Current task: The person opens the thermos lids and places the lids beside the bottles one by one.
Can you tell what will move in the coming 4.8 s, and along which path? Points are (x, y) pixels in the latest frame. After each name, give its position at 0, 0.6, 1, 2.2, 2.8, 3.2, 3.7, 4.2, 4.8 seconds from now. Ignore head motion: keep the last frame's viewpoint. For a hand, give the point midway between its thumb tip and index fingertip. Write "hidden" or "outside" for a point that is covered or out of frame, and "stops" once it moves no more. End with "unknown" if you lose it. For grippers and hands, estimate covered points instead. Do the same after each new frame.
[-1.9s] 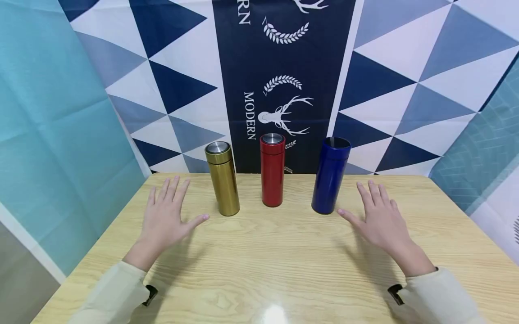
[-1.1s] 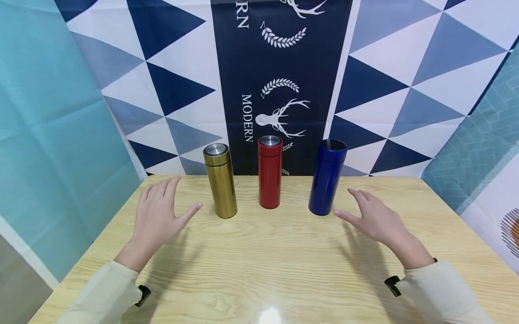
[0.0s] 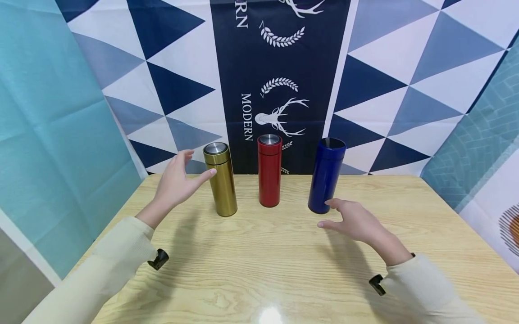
gold thermos bottle: (223, 187) (223, 187) (223, 187) (228, 198) (246, 213) (255, 217) (263, 219) (266, 227) (265, 235)
gold thermos lid with silver top: (216, 152) (216, 152) (216, 152) (222, 159) (243, 171) (254, 176) (261, 176) (267, 183) (264, 191)
left hand: (212, 160) (220, 149) (223, 147) (233, 158) (255, 169) (266, 174) (273, 174) (276, 179) (278, 188)
right hand: (330, 214) (315, 215) (309, 212) (280, 209) (272, 212) (266, 204) (269, 206) (275, 216) (271, 222)

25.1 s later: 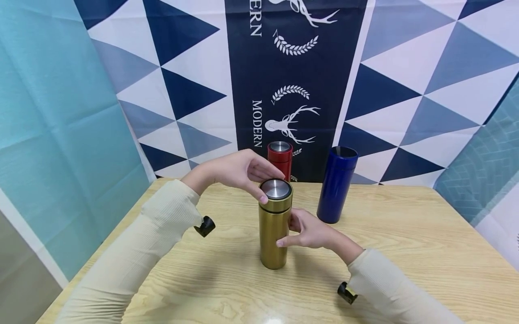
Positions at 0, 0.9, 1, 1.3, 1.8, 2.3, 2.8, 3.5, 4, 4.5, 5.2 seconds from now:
left hand: (284, 189) (285, 192) (285, 193) (287, 195) (286, 193) (289, 193) (289, 195) (289, 199) (289, 194) (284, 189) (284, 191)

